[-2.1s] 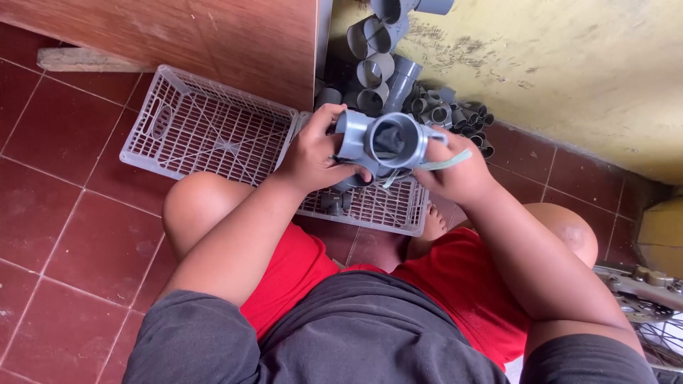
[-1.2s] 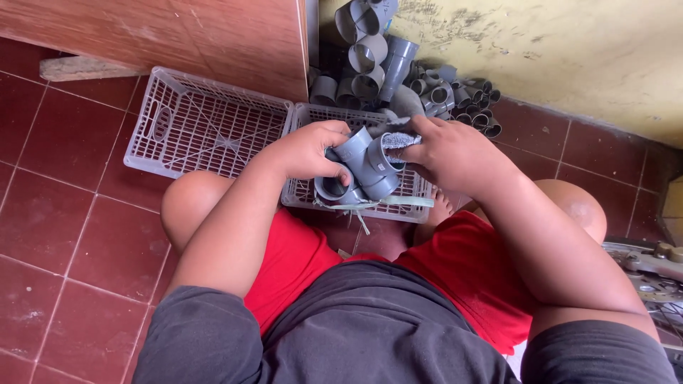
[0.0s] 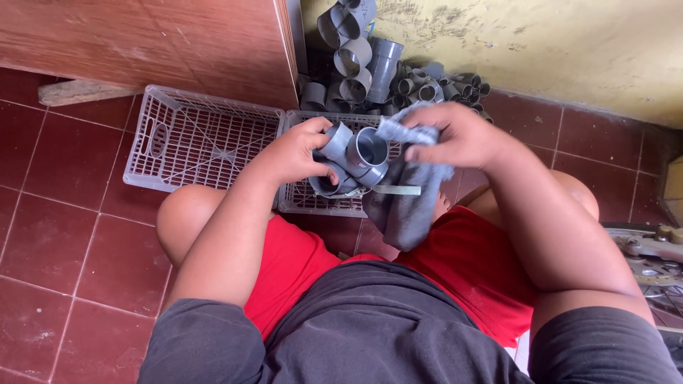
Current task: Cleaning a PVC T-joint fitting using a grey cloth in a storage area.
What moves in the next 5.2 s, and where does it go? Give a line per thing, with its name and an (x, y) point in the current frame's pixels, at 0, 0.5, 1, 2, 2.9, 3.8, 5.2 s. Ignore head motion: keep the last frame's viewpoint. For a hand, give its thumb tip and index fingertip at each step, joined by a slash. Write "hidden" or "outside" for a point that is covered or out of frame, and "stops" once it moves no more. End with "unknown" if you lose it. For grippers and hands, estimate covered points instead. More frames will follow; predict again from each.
tied bunch of grey PVC T-joint fittings: (352, 160) (354, 149) (359, 124) (348, 106) (342, 116) (338, 187) (344, 187)
grey cloth: (409, 181) (385, 146) (394, 204) (374, 200) (379, 167) (393, 211) (404, 213)
left hand: (341, 183)/(339, 156) (364, 181)/(355, 121) (352, 137)/(354, 118) (342, 121)/(338, 106) (353, 127)/(323, 102) (345, 198)/(354, 167) (350, 199)/(361, 168)
right hand: (405, 157)/(398, 138) (389, 159)/(385, 154) (383, 166)/(381, 158) (404, 146)/(392, 123) (388, 128)/(384, 105) (386, 187)/(375, 185) (402, 200)/(376, 207)

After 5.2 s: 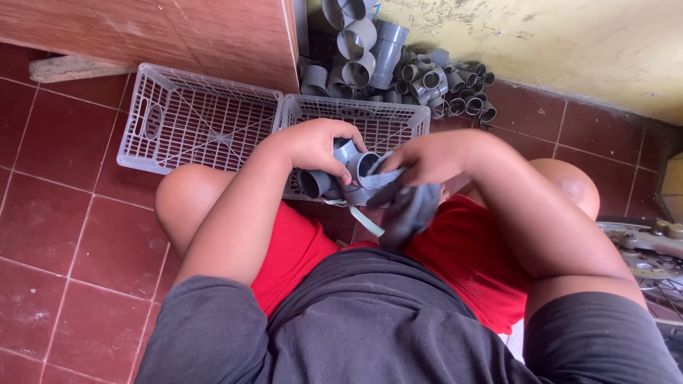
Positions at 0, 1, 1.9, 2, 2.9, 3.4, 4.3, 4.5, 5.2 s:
tied bunch of grey PVC T-joint fittings: (346, 174) (341, 127) (343, 122) (345, 123) (351, 124) (351, 132) (358, 124) (360, 121) (374, 153)
grey cloth: (406, 203) (406, 155) (397, 180) (396, 174) (399, 186) (388, 178) (395, 174) (393, 166) (429, 151)
left hand: (351, 187)/(363, 155) (337, 144)/(333, 96) (344, 127)/(332, 111) (344, 126)/(334, 112) (351, 134)/(336, 108) (359, 134)/(337, 105) (360, 116)/(339, 88) (369, 136)/(344, 86) (362, 163)/(398, 87)
right hand: (404, 189)/(377, 195) (417, 121)/(417, 100) (415, 132)/(403, 127) (406, 138)/(397, 133) (411, 140)/(388, 126) (390, 164)/(390, 163) (382, 134)/(372, 124) (384, 128)/(380, 127) (399, 106)/(391, 102)

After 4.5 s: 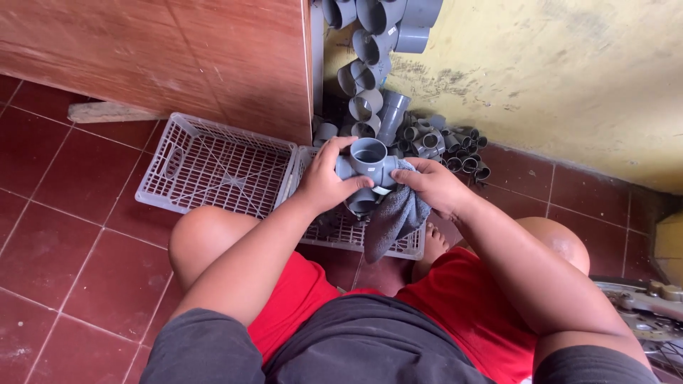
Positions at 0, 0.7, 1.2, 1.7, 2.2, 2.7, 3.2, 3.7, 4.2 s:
tied bunch of grey PVC T-joint fittings: (367, 171) (380, 198) (375, 173) (354, 155) (350, 149) (350, 137) (350, 135) (344, 139) (333, 139)
grey cloth: (396, 211) (429, 199) (432, 148) (380, 166) (379, 148) (391, 180) (371, 193) (374, 180) (358, 201)
left hand: (374, 184)/(354, 140) (371, 206)/(402, 144) (383, 135)/(362, 112) (364, 126)/(324, 121) (364, 122)/(331, 117) (365, 120)/(327, 115) (365, 122)/(324, 116) (358, 123)/(317, 119) (351, 133)/(307, 120)
right hand: (388, 178)/(384, 176) (403, 159)/(396, 155) (455, 95)/(440, 92) (378, 176)/(375, 160) (381, 159)/(376, 152) (406, 146)/(399, 145) (383, 164)/(377, 148) (374, 162)/(365, 148) (370, 174)/(364, 158)

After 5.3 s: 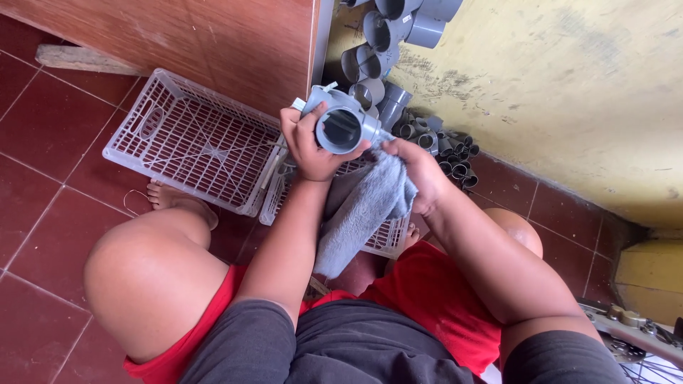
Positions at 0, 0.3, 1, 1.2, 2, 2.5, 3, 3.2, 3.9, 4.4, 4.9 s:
tied bunch of grey PVC T-joint fittings: (341, 126) (339, 127) (371, 121) (369, 122) (362, 130) (364, 126) (370, 120) (367, 124) (373, 127) stops
grey cloth: (363, 208) (355, 209) (376, 189) (369, 186) (363, 205) (391, 181) (377, 187) (375, 177) (372, 182) (371, 194) (403, 182)
left hand: (367, 142)/(323, 107) (367, 143)/(325, 102) (367, 110)/(352, 76) (362, 111)/(364, 88) (347, 100)/(346, 80) (363, 108)/(361, 86) (372, 121)/(356, 79) (368, 116)/(346, 85) (380, 154)/(370, 99) (374, 136)/(379, 112) (372, 139)/(367, 102)
right hand: (383, 148)/(374, 154) (368, 174)/(364, 174) (405, 129)/(399, 131) (400, 130)/(392, 132) (377, 160)/(393, 154) (392, 133)/(393, 139) (399, 128)/(399, 124) (387, 140)/(391, 141) (386, 145)/(398, 143) (390, 155)/(398, 137) (422, 132)/(417, 118)

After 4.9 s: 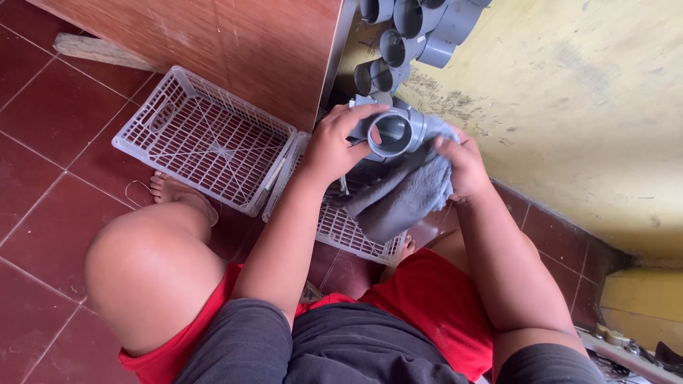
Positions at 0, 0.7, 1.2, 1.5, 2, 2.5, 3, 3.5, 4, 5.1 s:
tied bunch of grey PVC T-joint fittings: (388, 130) (388, 116) (380, 130) (382, 145) (366, 134) (364, 117) (365, 113) (362, 109) (356, 107) (344, 135)
grey cloth: (408, 187) (400, 159) (415, 170) (399, 192) (416, 175) (408, 176) (408, 167) (393, 170) (386, 154) (389, 154)
left hand: (383, 143)/(383, 107) (404, 131)/(374, 85) (397, 137)/(360, 85) (404, 159)/(371, 105) (349, 135)/(356, 75) (370, 93)/(355, 66) (376, 93)/(348, 62) (366, 96)/(340, 63) (360, 112)/(339, 71) (284, 75)/(342, 118)
right hand: (429, 141)/(425, 128) (403, 152)/(407, 131) (445, 140)/(446, 119) (416, 152)/(409, 134) (450, 127)/(444, 141) (444, 136)/(446, 143) (412, 147)/(401, 142) (396, 147)/(386, 124) (391, 134)/(394, 117) (404, 122)/(407, 117)

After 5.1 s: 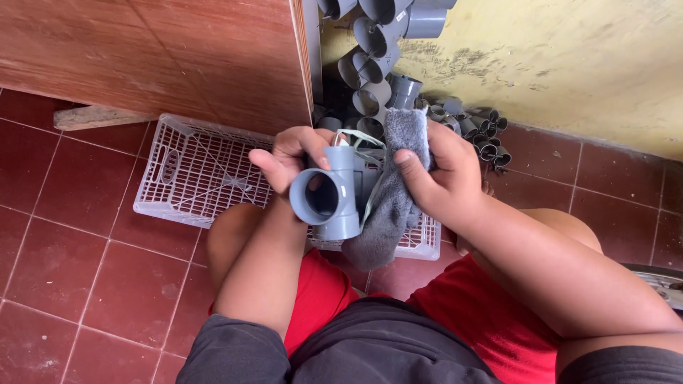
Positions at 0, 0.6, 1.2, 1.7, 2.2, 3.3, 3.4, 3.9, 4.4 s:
tied bunch of grey PVC T-joint fittings: (334, 192) (323, 189) (324, 190) (341, 205) (328, 199) (344, 203) (340, 200) (347, 202) (320, 181)
grey cloth: (393, 192) (361, 193) (367, 203) (375, 215) (384, 222) (382, 200) (382, 210) (379, 205) (378, 216)
left hand: (247, 154)/(328, 170) (239, 143)/(310, 165) (242, 149)/(311, 168) (270, 185)/(350, 150) (303, 206)/(351, 121) (280, 193)/(372, 131) (267, 180)/(361, 124) (288, 178)/(363, 132) (237, 151)/(321, 113)
right hand: (401, 153)/(403, 141) (370, 198)/(355, 183) (364, 187)/(353, 168) (366, 192)/(352, 193) (376, 197)/(371, 205) (382, 185)/(363, 178) (383, 187)/(363, 181) (369, 190)/(355, 189) (381, 185)/(372, 184)

